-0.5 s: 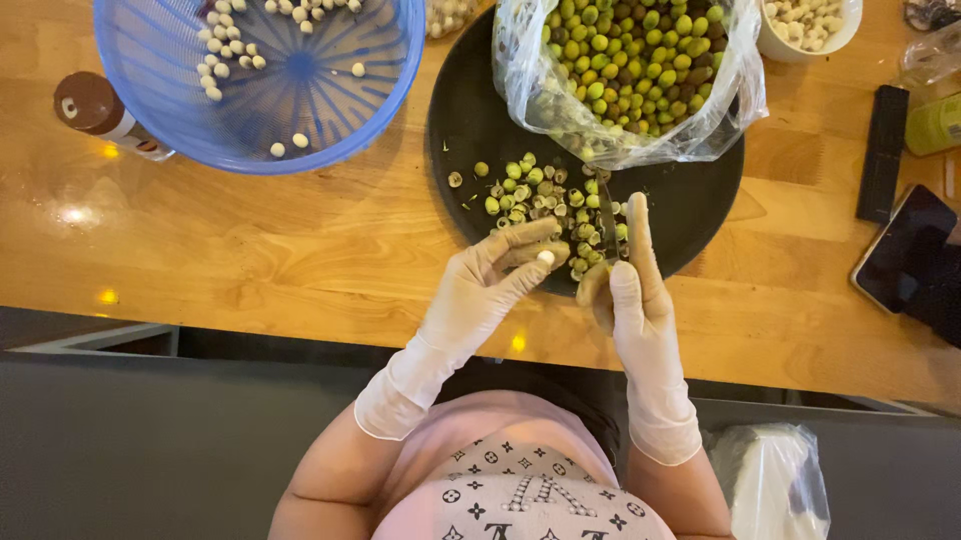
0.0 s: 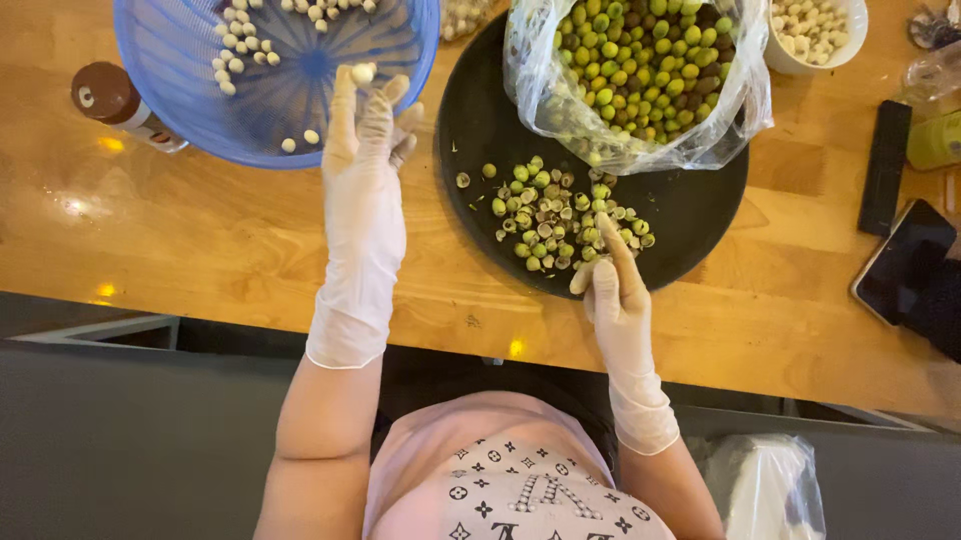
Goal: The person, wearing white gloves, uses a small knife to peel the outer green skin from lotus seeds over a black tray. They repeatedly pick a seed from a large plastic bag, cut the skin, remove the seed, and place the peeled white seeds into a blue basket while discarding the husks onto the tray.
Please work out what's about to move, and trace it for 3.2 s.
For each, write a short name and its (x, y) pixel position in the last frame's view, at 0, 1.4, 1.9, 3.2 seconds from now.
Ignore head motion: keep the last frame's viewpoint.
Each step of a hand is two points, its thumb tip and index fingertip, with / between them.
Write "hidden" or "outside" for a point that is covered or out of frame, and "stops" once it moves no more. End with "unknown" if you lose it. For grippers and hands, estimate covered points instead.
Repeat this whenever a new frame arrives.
left hand: (383, 101)/(376, 68) (599, 214)/(638, 170) (642, 185)/(600, 204) (630, 330)/(615, 279)
right hand: (604, 261)/(605, 222) (537, 268)/(544, 267) (532, 278)/(543, 262) (722, 212)/(654, 139)

